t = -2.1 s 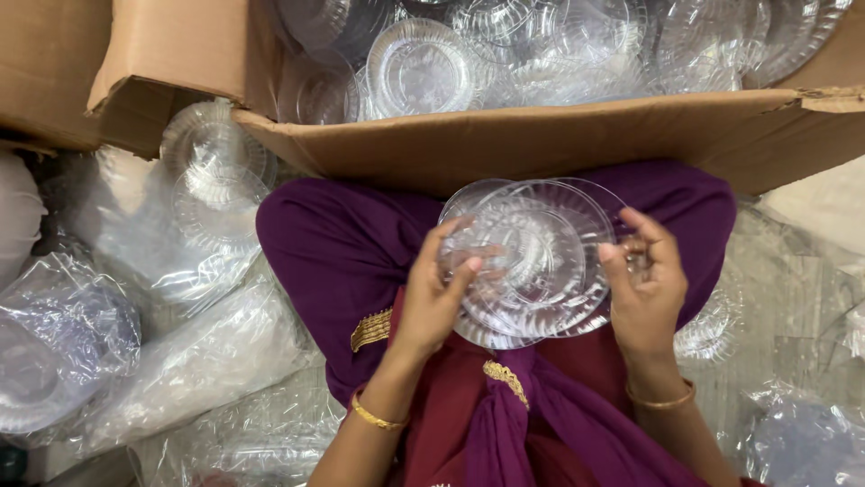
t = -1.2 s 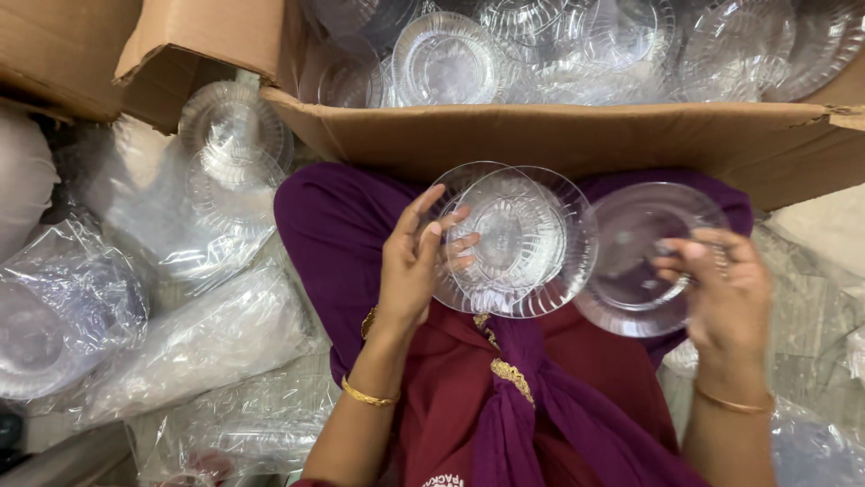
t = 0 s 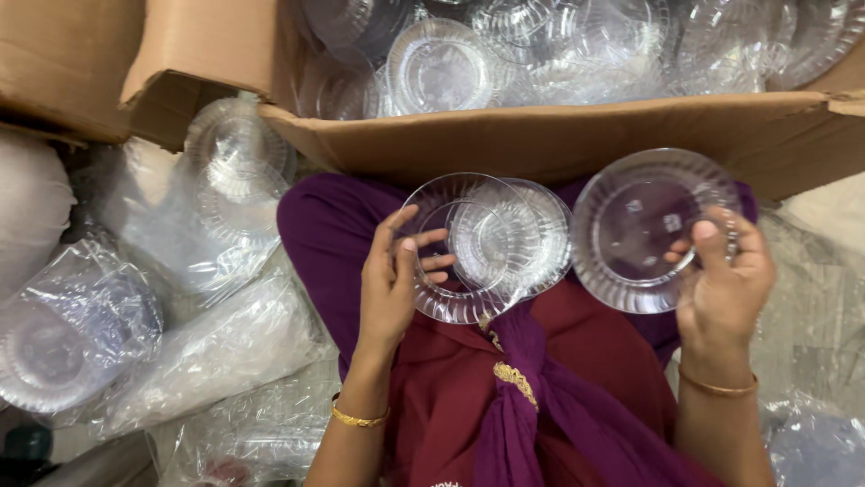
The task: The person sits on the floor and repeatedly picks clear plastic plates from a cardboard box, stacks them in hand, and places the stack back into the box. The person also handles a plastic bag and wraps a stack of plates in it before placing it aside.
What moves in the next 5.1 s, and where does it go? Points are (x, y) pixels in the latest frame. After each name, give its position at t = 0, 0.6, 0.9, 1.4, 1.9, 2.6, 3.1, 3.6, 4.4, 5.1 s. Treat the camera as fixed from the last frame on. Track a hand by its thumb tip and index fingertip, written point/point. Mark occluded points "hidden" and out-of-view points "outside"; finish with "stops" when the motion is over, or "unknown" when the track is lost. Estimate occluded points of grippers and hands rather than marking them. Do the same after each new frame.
thick stack of clear plastic plates: (511, 241) (511, 241) (511, 241) (552, 257) (581, 263) (575, 284) (653, 379) stops
small bunch of clear plastic plates: (655, 230) (627, 230) hidden hidden hidden hidden hidden hidden hidden hidden
bunch of clear plastic plates: (349, 16) (349, 16) (349, 16) (349, 16) (349, 16) (436, 51) (641, 327) (619, 368) (568, 320) (628, 386)
left hand: (414, 234)/(418, 205) (430, 241)/(433, 213) (426, 239)/(427, 209) (502, 211)/(495, 196) (543, 231)/(539, 240) (528, 247)/(533, 235) (555, 300)/(633, 292) (609, 415)/(596, 306) (543, 357)/(531, 288) (608, 385)/(593, 319)
right hand: (704, 225)/(711, 216) (672, 222)/(670, 215) (621, 230)/(625, 210) (695, 102)/(692, 74) (450, 21)/(472, 15) (443, 39)/outside (704, 375)/(716, 347) outside/(662, 394) (810, 431)/(832, 400) (721, 373)/(730, 343)

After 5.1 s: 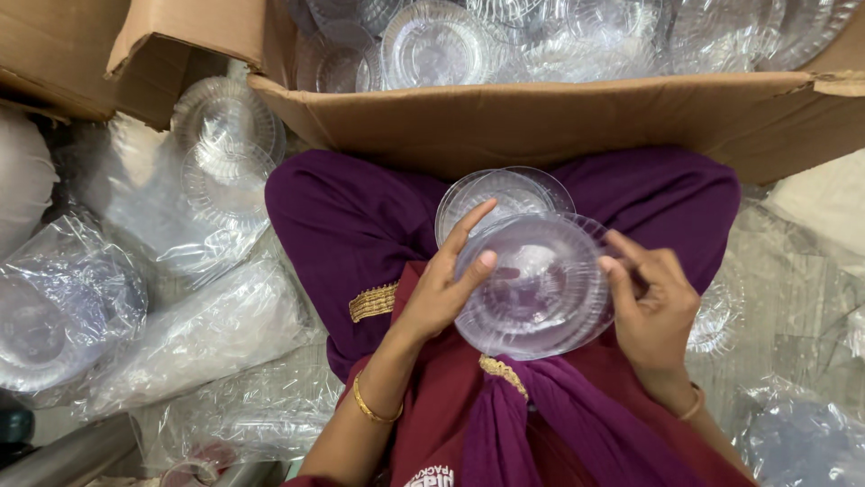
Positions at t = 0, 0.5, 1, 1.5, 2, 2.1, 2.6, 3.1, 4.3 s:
bunch of clear plastic plates: (531, 287) (380, 283) (559, 295) (643, 281) (520, 278) (461, 264) (572, 268) (725, 241) (698, 269)
left hand: (490, 257)/(488, 207) (315, 255)/(316, 223) (486, 256)/(483, 230) (511, 246)/(514, 207) (449, 256)/(442, 222) (393, 243)/(384, 210) (494, 248)/(497, 217) (467, 213)/(469, 201) (524, 235)/(519, 245)
right hand: (605, 263)/(617, 238) (641, 233)/(664, 205) (596, 284)/(585, 263) (690, 285)/(690, 273) (665, 248)/(665, 239) (681, 238)/(682, 231) (601, 266)/(596, 233) (752, 261)/(766, 238) (738, 286)/(771, 244)

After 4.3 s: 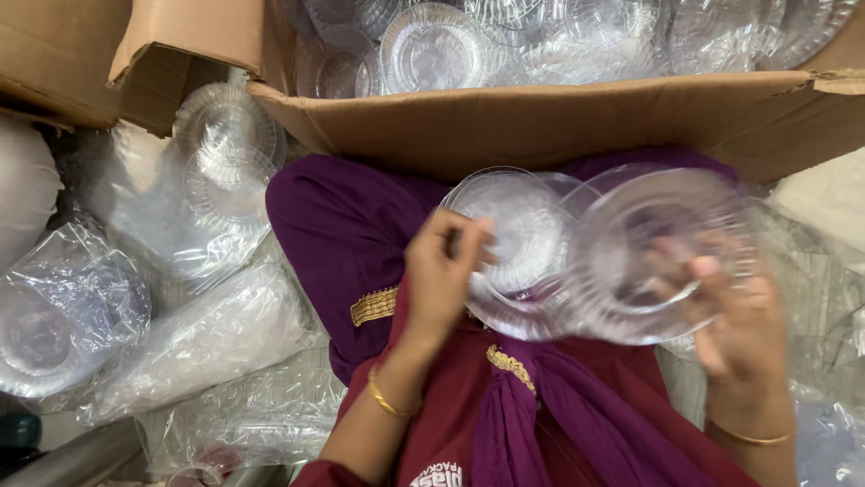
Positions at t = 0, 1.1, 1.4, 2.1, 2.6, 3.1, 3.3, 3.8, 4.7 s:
bunch of clear plastic plates: (660, 254) (631, 336) (620, 321) (697, 235) (623, 226) (703, 217) (620, 240) (656, 210) (648, 203)
left hand: (486, 225)/(484, 236) (585, 202)/(582, 198) (613, 195)/(645, 129) (427, 185)/(422, 160) (431, 219)/(436, 203) (432, 196)/(436, 174) (454, 204)/(460, 170) (414, 197)/(419, 168) (421, 196)/(397, 154)
right hand: (708, 273)/(740, 229) (682, 325)/(665, 304) (666, 311)/(653, 290) (741, 248)/(745, 225) (659, 222)/(656, 211) (740, 230)/(756, 214) (661, 241)/(663, 226) (701, 217)/(704, 203) (711, 197)/(718, 189)

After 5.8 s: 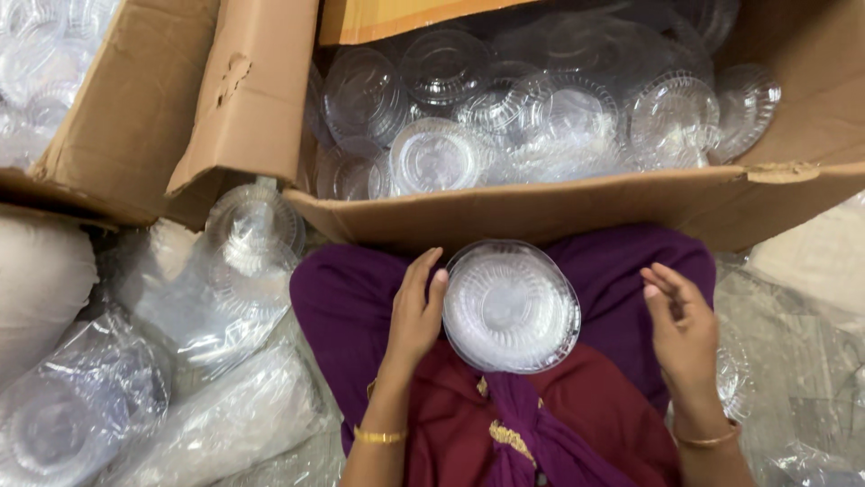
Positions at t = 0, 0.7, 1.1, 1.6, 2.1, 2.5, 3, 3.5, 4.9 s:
thick stack of clear plastic plates: (510, 306) (505, 311) (507, 321) (499, 346) (499, 346) (499, 346) (499, 346) (499, 346) (494, 331)
small bunch of clear plastic plates: (435, 160) (423, 158) (442, 162) (527, 255) (480, 282) (490, 315) (433, 317) (401, 299) hidden
left hand: (443, 271)/(438, 246) (486, 282)/(489, 262) (481, 283)/(486, 262) (434, 238)/(449, 202) (421, 281)/(417, 255) (414, 303)/(429, 279) (364, 305)/(369, 285) (342, 296)/(350, 277) (475, 310)/(435, 271)
right hand: (651, 288)/(655, 265) (418, 142)/(411, 113) (428, 171)/(427, 144) (592, 208)/(577, 188) (558, 278)/(566, 247) (573, 286)/(573, 271) (543, 310)/(546, 278) (608, 290)/(617, 268) (515, 330)/(536, 297)

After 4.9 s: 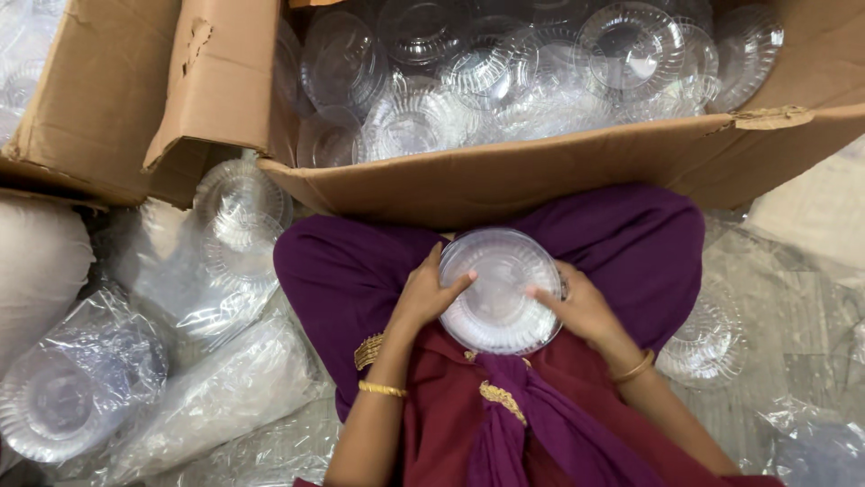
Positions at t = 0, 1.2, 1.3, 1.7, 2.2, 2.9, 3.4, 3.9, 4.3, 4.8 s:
thick stack of clear plastic plates: (499, 291) (632, 280) (627, 290) (487, 356) (472, 356) (537, 343) (588, 344) (576, 320) (583, 331) (588, 340)
left hand: (480, 272)/(440, 238) (600, 294)/(599, 235) (582, 317)/(568, 248) (447, 280)/(493, 281) (440, 295)/(484, 280) (506, 323)/(504, 271) (514, 318)/(502, 276) (526, 320)/(526, 280) (546, 342)/(533, 277) (555, 363)/(561, 290)
right hand: (519, 289)/(539, 259) (640, 306)/(679, 257) (633, 316)/(651, 279) (521, 371)/(518, 327) (605, 294)/(594, 284) (562, 327)/(535, 298) unknown

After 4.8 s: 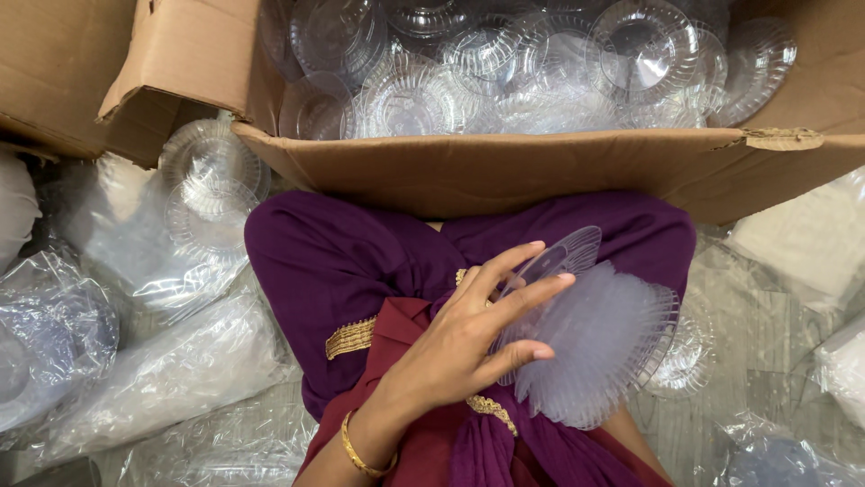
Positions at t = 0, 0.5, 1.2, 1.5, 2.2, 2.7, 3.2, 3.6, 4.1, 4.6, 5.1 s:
thick stack of clear plastic plates: (592, 338) (585, 314) (587, 364) (590, 366) (591, 376) (583, 374) (548, 357) (539, 347) (526, 341) (532, 339) (566, 354)
left hand: (551, 359)/(565, 283) (498, 305)/(534, 258) (494, 347)/(517, 327) (493, 354)/(520, 323) (508, 404)/(519, 384) (480, 354)/(497, 320) (463, 329)/(479, 293) (471, 333)/(477, 272) (437, 297)/(448, 246) (447, 315)/(471, 281) (517, 401)/(514, 339)

